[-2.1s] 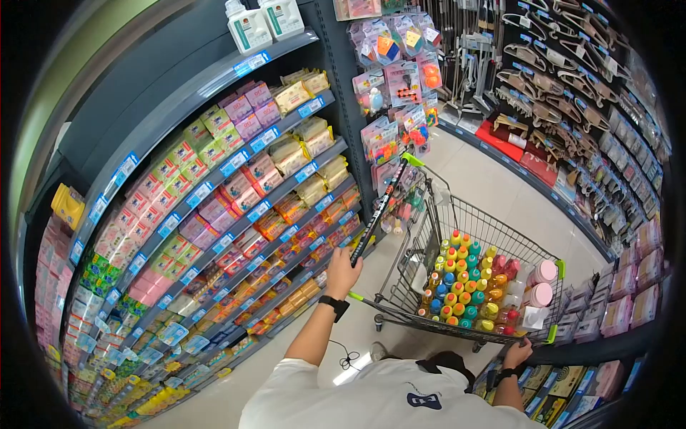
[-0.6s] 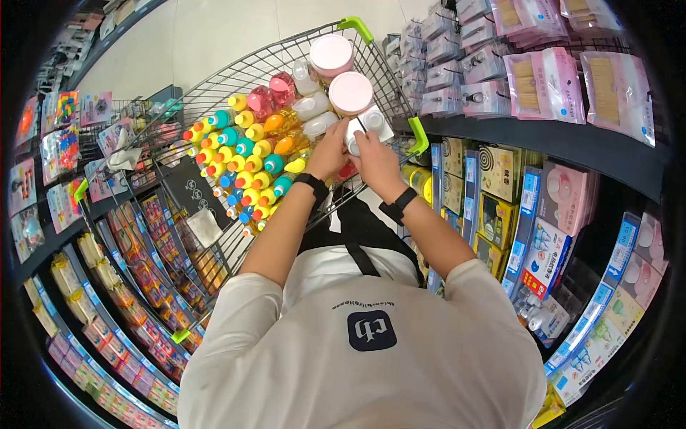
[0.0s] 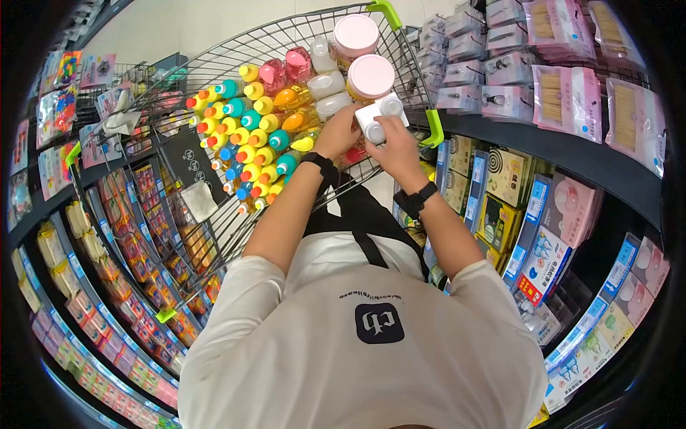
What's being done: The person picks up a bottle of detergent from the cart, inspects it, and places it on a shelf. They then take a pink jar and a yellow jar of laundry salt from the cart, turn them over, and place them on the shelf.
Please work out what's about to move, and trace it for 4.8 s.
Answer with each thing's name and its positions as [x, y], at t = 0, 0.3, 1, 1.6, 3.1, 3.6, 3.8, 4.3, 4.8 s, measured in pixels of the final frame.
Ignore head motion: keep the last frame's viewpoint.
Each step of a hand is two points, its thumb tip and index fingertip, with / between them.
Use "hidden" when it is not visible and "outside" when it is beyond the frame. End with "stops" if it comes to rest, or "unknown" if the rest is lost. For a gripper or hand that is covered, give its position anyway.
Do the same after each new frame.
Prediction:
white detergent bottle with teal label: [378, 129] [385, 133] [139, 243] [136, 412] [125, 400] [128, 397] [131, 401] stops
left hand: [359, 129]/[363, 109] [371, 153]/[372, 103] [135, 278]/[134, 230] [164, 428]/[130, 392] [149, 392]/[134, 405] [160, 418]/[129, 394] [165, 423]/[131, 395] [174, 428]/[132, 396] [174, 428]/[133, 396]
right hand: [371, 140]/[378, 120] [400, 147]/[401, 117] [166, 260]/[138, 196] [140, 415]/[119, 394] [156, 409]/[115, 388] [117, 385]/[115, 373] [121, 394]/[114, 376] [123, 397]/[115, 378] [125, 399]/[116, 380]

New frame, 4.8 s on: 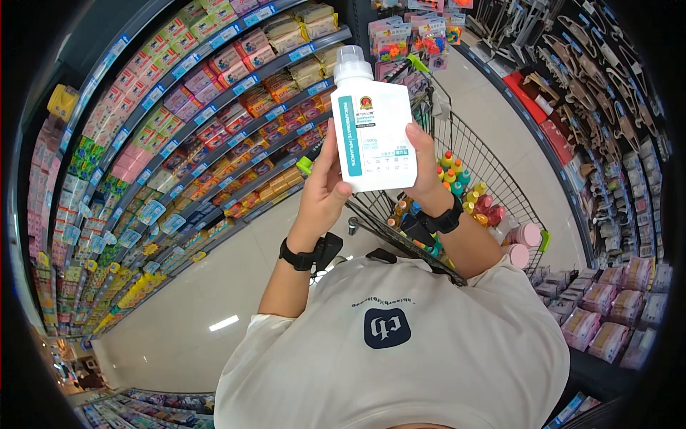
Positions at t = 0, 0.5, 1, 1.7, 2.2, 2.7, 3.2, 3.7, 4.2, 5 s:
white detergent bottle with teal label: [373, 129] [370, 132] [296, 132] [196, 131] [168, 29] outside outside outside outside outside
left hand: [352, 188]/[329, 121] [363, 175]/[331, 124] [296, 161]/[278, 137] [197, 154]/[187, 136] [172, 51]/[158, 38] outside outside outside outside [215, 71]/[220, 70]
right hand: [407, 125]/[376, 109] [401, 130]/[385, 102] [302, 129]/[300, 103] [194, 129]/[202, 108] [174, 23]/[179, 10] outside unknown

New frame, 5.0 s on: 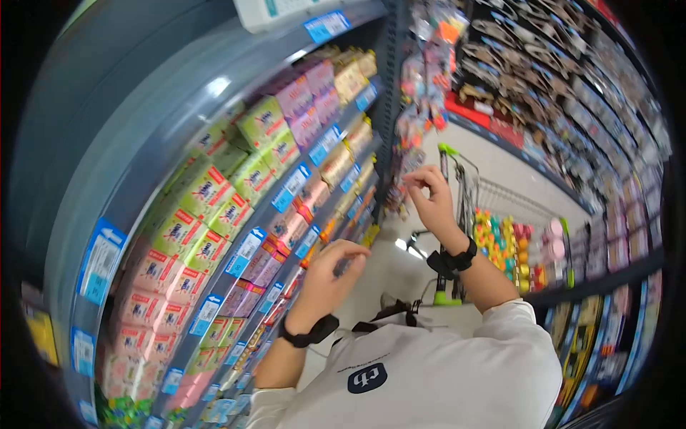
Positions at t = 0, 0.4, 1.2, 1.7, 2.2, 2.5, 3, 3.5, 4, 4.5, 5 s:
wire shopping cart with green corners: [509, 236] [509, 236] [521, 258] [507, 257] [514, 274] [522, 291] [523, 298] [524, 300] [515, 289] [502, 276] [498, 272]
left hand: [362, 261]/[365, 256] [412, 289]/[410, 284] [427, 266]/[427, 257] [443, 213]/[450, 213] [437, 251]/[444, 246] [445, 292]/[445, 290] [459, 362]/[465, 357] [477, 333]/[486, 331] [482, 294]/[497, 287] [484, 298]/[484, 288] [483, 304]/[480, 294]
right hand: [412, 183]/[406, 177] [493, 263]/[492, 258] [442, 290]/[455, 272] [444, 316]/[458, 289] [455, 366]/[467, 336] [476, 397]/[480, 370] [522, 406]/[529, 391] [523, 384]/[523, 384] [525, 377]/[531, 379] [544, 369]/[549, 368] [550, 362]/[555, 360]

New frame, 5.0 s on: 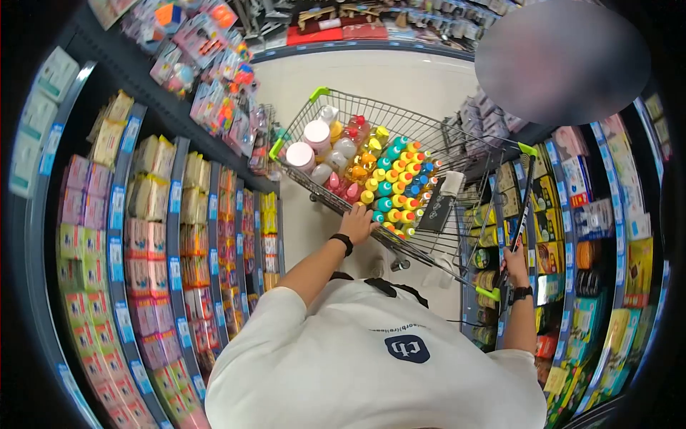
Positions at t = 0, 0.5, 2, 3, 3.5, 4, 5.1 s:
white detergent bottle with teal label: [327, 115] [327, 115] [327, 114] [288, 70] [252, 54] [260, 50] [263, 51]
left hand: [378, 226]/[369, 217] [315, 175]/[315, 174] [325, 120]/[324, 110] [263, 72]/[275, 72] [219, 60]/[240, 59] [226, 58]/[243, 55] [231, 58]/[247, 55]
right hand: [505, 249]/[511, 242] [503, 192]/[508, 179] [330, 118]/[328, 107] [294, 54]/[305, 46] [264, 34]/[269, 27] [274, 38]/[280, 26] [277, 43]/[284, 30]

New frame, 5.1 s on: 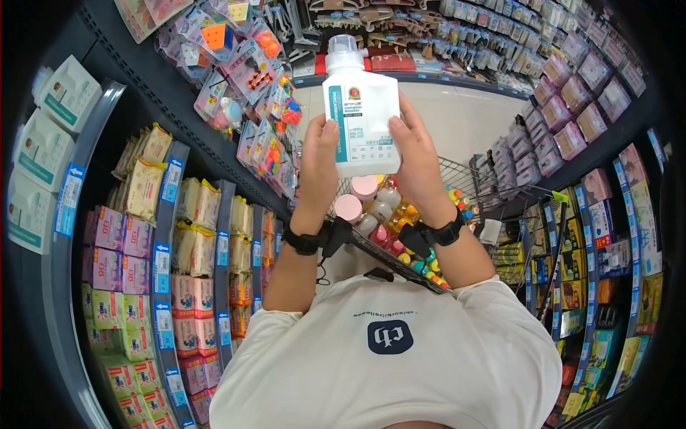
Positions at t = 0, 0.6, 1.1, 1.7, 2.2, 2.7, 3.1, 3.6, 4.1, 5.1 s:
white detergent bottle with teal label: [362, 116] [340, 104] [348, 106] [359, 117] [373, 109] [339, 122] [326, 132] [217, 205] [54, 295] hidden
left hand: [334, 124]/[341, 117] [299, 96]/[333, 84] [317, 107]/[323, 89] [325, 114]/[327, 93] [362, 125]/[332, 92] [297, 130]/[328, 118] [322, 147]/[288, 121] [223, 236]/[171, 215] unknown
right hand: [395, 118]/[389, 94] [355, 114]/[351, 97] [378, 119]/[381, 88] [399, 123]/[386, 96] [399, 129]/[408, 99] [361, 149]/[362, 109] [344, 168]/[354, 117] [225, 221]/[195, 166] [58, 324]/[37, 281] unknown

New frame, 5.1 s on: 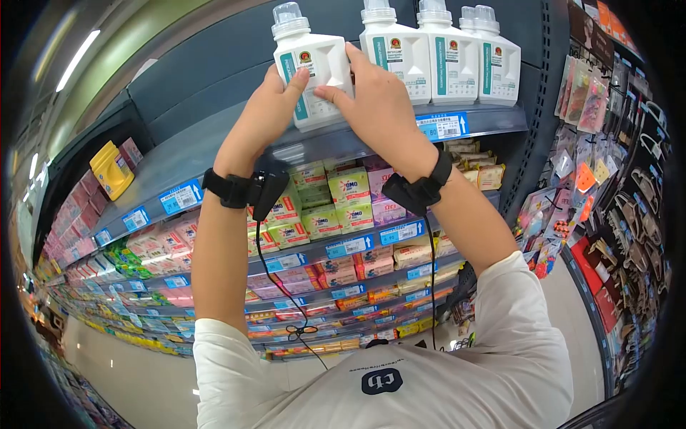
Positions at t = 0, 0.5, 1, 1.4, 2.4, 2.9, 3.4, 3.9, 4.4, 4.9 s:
white detergent bottle with teal label: [314, 75] [328, 71] [334, 73] [334, 73] [334, 73] hidden hidden hidden hidden hidden
left hand: [303, 69]/[298, 69] [329, 70]/[310, 74] [321, 107]/[299, 73] [386, 290]/[388, 284] [469, 398]/[471, 393] [483, 402]/[482, 399] [482, 392]/[483, 389] [482, 394]/[485, 392] [499, 364]/[523, 349] [495, 369]/[518, 353]
right hand: [320, 92]/[349, 59] [351, 93]/[354, 70] [392, 148]/[398, 148] [443, 273]/[445, 271] outside outside [475, 412]/[479, 412] [472, 404]/[477, 402] [500, 378]/[519, 373] [497, 368]/[517, 362]

